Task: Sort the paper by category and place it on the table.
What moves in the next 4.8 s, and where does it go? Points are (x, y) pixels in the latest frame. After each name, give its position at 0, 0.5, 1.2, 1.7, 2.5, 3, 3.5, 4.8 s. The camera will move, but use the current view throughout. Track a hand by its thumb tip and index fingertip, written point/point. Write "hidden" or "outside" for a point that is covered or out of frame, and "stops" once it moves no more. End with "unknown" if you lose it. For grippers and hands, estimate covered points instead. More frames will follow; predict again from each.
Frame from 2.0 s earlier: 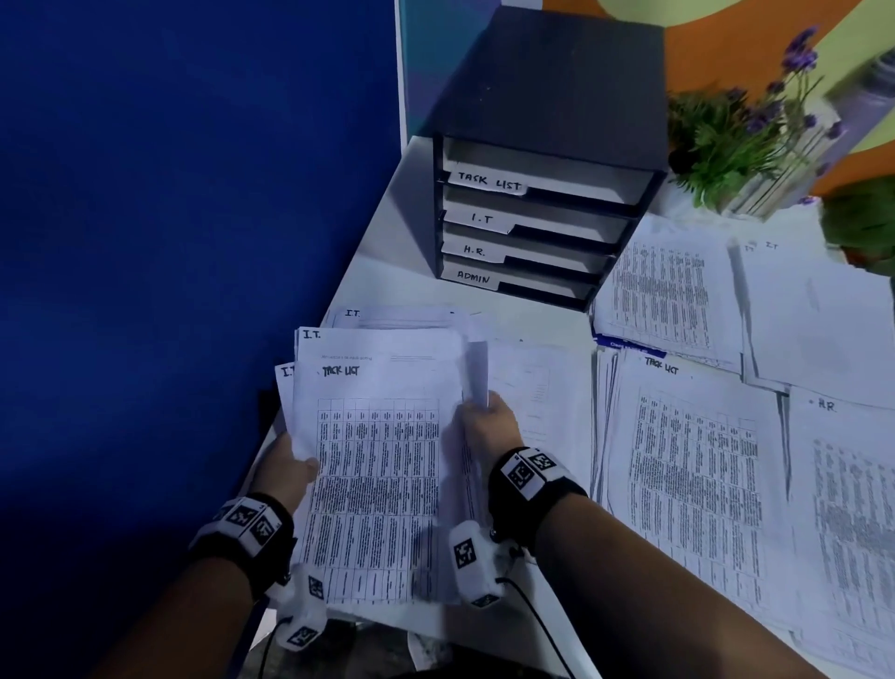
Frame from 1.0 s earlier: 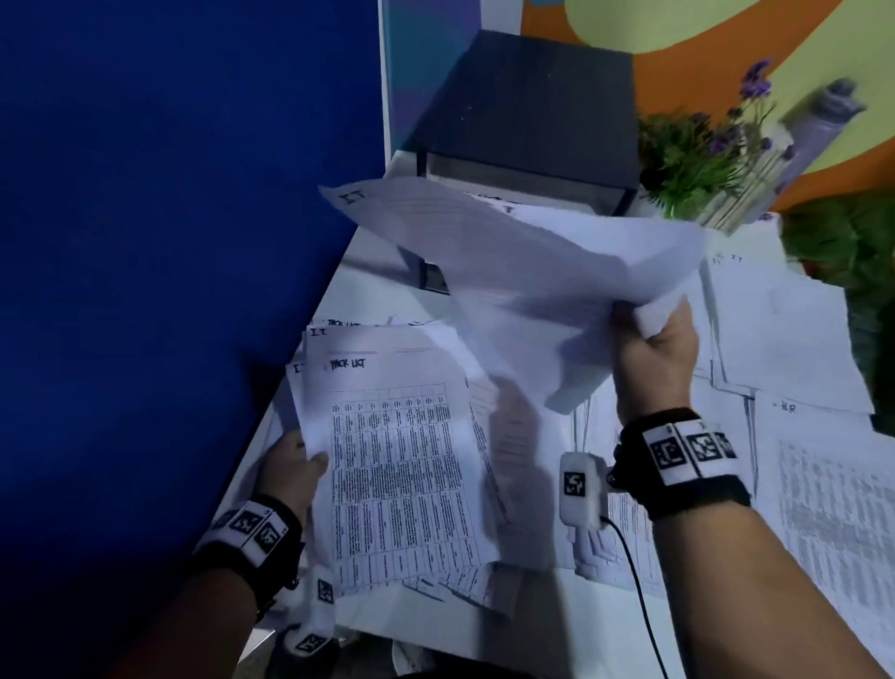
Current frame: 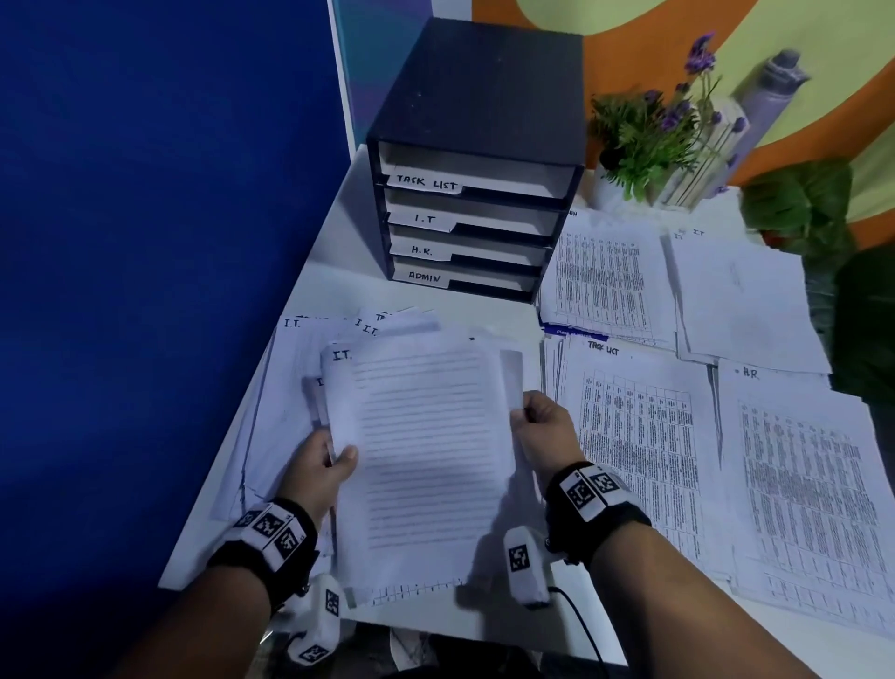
Task List sheet with printed table: (402, 446) (419, 440) (444, 363) (633, 436) (645, 445) stops
bunch of I.T. text sheets: (422, 462) (407, 537) (442, 500) (420, 478) (435, 517) (451, 509) (444, 506) (417, 466)
left hand: (351, 448)/(353, 435) (343, 465)/(339, 474) (382, 461)/(363, 475) (349, 455)/(322, 415) (353, 460)/(357, 477) (324, 458)/(290, 419) (353, 453)/(331, 475) (340, 423)/(318, 364)
right hand: (514, 418)/(505, 418) (499, 425)/(508, 418) (539, 424)/(538, 429) (719, 434)/(711, 427) (483, 437)/(495, 433) (523, 453)/(519, 443) (513, 442)/(513, 440) (494, 376)/(495, 368)

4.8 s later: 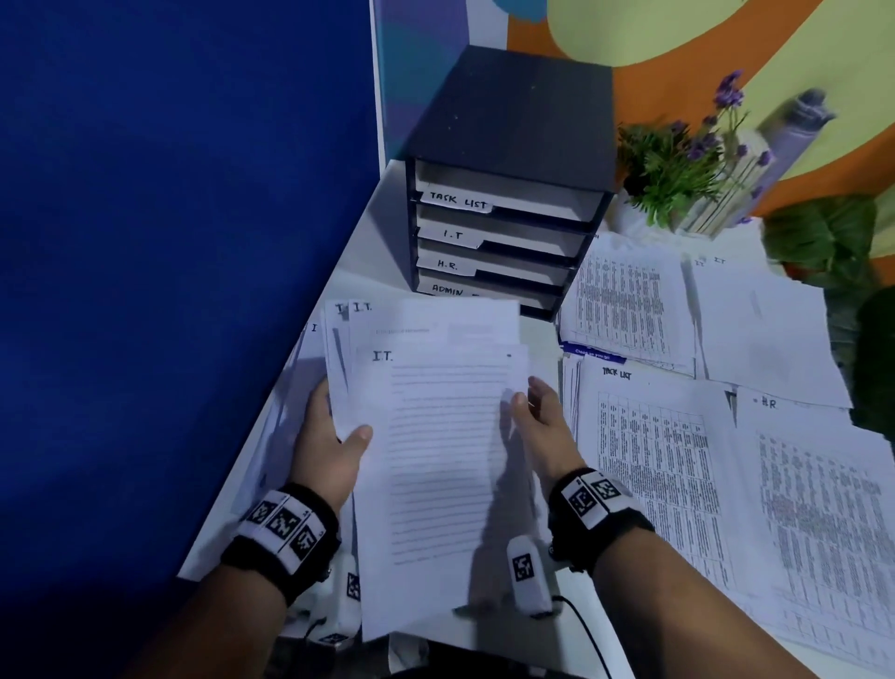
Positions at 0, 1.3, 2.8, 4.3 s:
bunch of I.T. text sheets: (439, 473) (469, 338) (774, 336) (774, 336)
bunch of I.T. text sheets: hidden (494, 512) (494, 512) (455, 442)
left hand: (365, 427)/(348, 369) (423, 332)/(408, 319) (526, 406)/(520, 381) (339, 447)/(338, 442)
right hand: (515, 391)/(515, 383) (584, 395)/(585, 391) (677, 385)/(669, 371) (526, 443)/(527, 447)

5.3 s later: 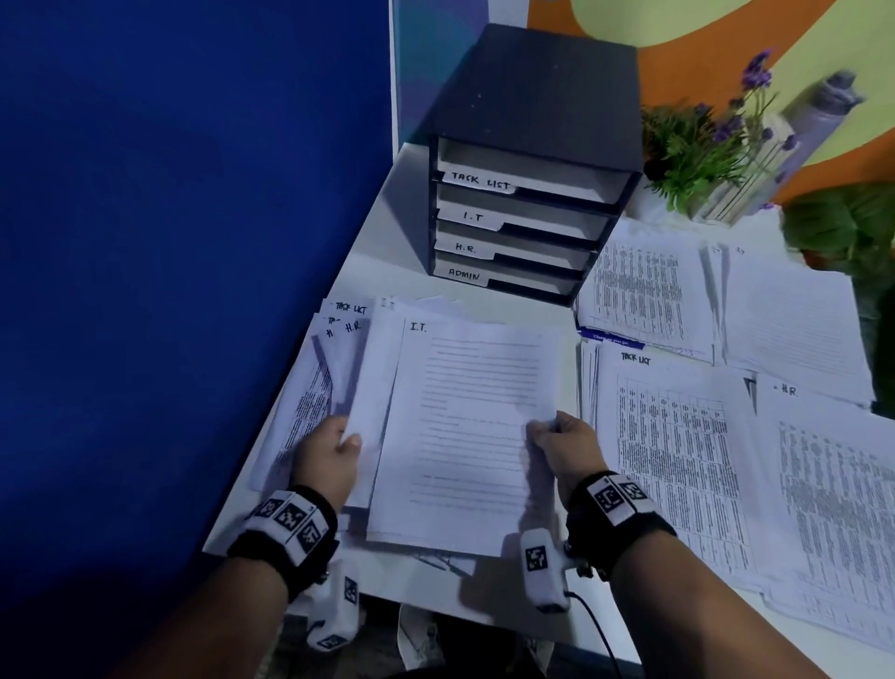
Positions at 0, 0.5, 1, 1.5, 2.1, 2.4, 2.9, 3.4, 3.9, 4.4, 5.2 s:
bunch of I.T. text sheets: (464, 434) (478, 463) (491, 459) (505, 451) (499, 435) (491, 436) (488, 424) (487, 437) (491, 437) (495, 356) (541, 345)
H.R. sheets with printed tables: (350, 350) (350, 350) (350, 350) (350, 350) (350, 350) (350, 350) (350, 350) (350, 350) (350, 350) (350, 350) (420, 396)
left hand: (351, 436)/(355, 422) (377, 431)/(338, 395) (415, 432)/(401, 444) (414, 414)/(411, 419) (391, 414)/(391, 407) (386, 417)/(381, 403) (381, 411)/(371, 390) (390, 413)/(386, 408) (373, 401)/(362, 402) (411, 360)/(405, 312) (413, 435)/(347, 398)
right hand: (530, 434)/(541, 439) (548, 451)/(559, 461) (560, 462)/(558, 461) (569, 436)/(585, 446) (564, 432)/(576, 431) (548, 411)/(548, 412) (548, 403)/(547, 390) (541, 421)/(546, 411) (550, 424)/(547, 403) (550, 365)/(560, 332) (595, 393)/(600, 386)

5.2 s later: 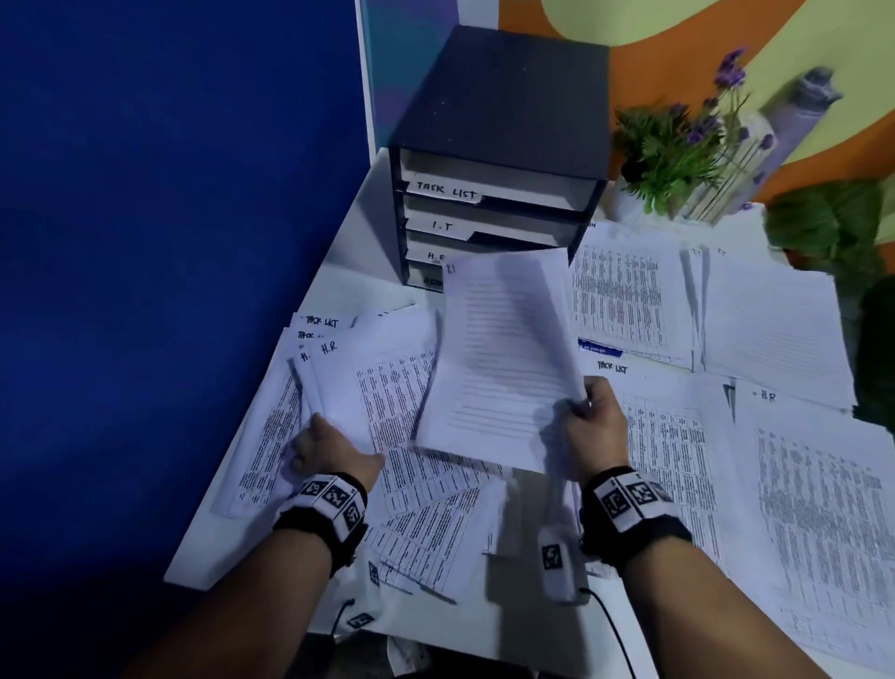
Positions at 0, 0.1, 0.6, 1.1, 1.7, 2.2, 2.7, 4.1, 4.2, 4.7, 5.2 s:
bunch of I.T. text sheets: (506, 361) (513, 370) (608, 373) (791, 322) (775, 331) (786, 329) stops
H.R. sheets with printed tables: (389, 413) (388, 411) (460, 389) (600, 407) (641, 425) (691, 425) (777, 499) (808, 519) stops
Admin sheet with printed table: (427, 539) (427, 539) (427, 539) (427, 539) (427, 539) (427, 539) (427, 539) (427, 539) (427, 539) (429, 460) (421, 463)
bunch of Task List sheets: hidden hidden hidden (392, 392) (392, 392) (392, 392) (392, 392) (392, 392) (392, 392) (381, 373) (351, 367)
left hand: (382, 454)/(314, 417) (381, 461)/(314, 419) (402, 409)/(392, 387) (530, 414)/(522, 395) (574, 423)/(566, 404) (588, 389)/(590, 399) (634, 462)/(614, 426) (452, 422)/(425, 389) (404, 430)/(377, 415) (392, 435)/(386, 438) (344, 436)/(341, 456)
right hand: (566, 407)/(570, 401) (583, 420)/(576, 399) (706, 427)/(699, 405) outside/(870, 362) (892, 351)/(885, 332) (771, 414)/(805, 428) (872, 475)/(867, 441) (664, 444)/(644, 429) (597, 458)/(578, 444) (503, 494)/(488, 495) (500, 437)/(517, 446)

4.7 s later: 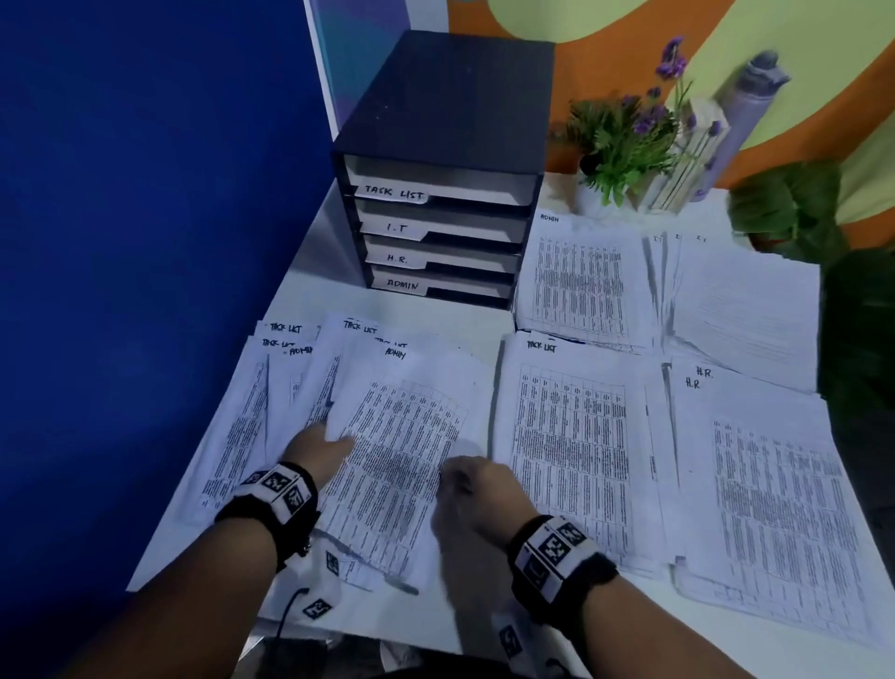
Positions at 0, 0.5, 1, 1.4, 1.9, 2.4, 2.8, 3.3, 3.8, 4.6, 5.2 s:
Admin sheet with printed table: (394, 459) (370, 462) (379, 467) (389, 483) (387, 486) (388, 484) (428, 415) (570, 381) (635, 319) (595, 274) (595, 274)
bunch of Task List sheets: (333, 375) (300, 371) (276, 393) (317, 387) (318, 386) (324, 387) (325, 340) (421, 329) (457, 362) (552, 428) (542, 487)
Task List sheet with printed table: hidden hidden (363, 335) (384, 359) (395, 366) (390, 364) (403, 281) (410, 381) (442, 387) (547, 444) (547, 501)
left hand: (352, 436)/(347, 439) (301, 439)/(301, 459) (294, 446)/(284, 454) (299, 447)/(289, 435) (314, 455)/(302, 438) (321, 446)/(311, 418) (326, 393)/(321, 396) (361, 345)/(374, 329) (379, 359)/(373, 361) (466, 386)/(460, 411) (461, 456)/(448, 455)
right hand: (457, 489)/(444, 491) (456, 433)/(472, 441) (461, 427)/(451, 427) (471, 441)/(470, 451) (466, 443)/(474, 455) (468, 444)/(468, 450) (502, 413)/(519, 385) (653, 394)/(636, 383) (699, 334)/(682, 320) (611, 396)/(618, 381) (641, 468)/(645, 477)

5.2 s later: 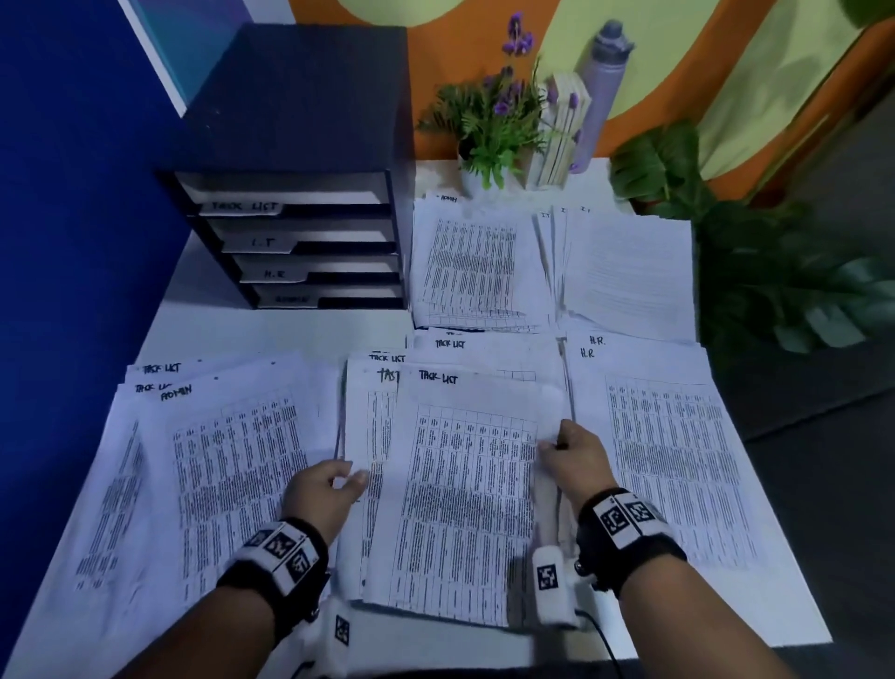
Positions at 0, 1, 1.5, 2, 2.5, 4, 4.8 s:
bunch of Task List sheets: (441, 490) (352, 409) (367, 390) (434, 450) (439, 463) (454, 422) (487, 431)
Task List sheet with printed table: (461, 497) (484, 479) (500, 526) (500, 526) (500, 526) (500, 526) hidden
left hand: (365, 472)/(355, 472) (299, 441)/(302, 420) (288, 417)/(275, 416) (342, 480)/(337, 460) (342, 486)/(316, 409) (425, 429)/(421, 352) (275, 464)/(246, 434)
right hand: (544, 447)/(549, 455) (547, 409)/(553, 398) (484, 379)/(492, 355) (515, 423)/(514, 412) (521, 447)/(514, 432) (503, 416)/(530, 382) (493, 432)/(485, 397)

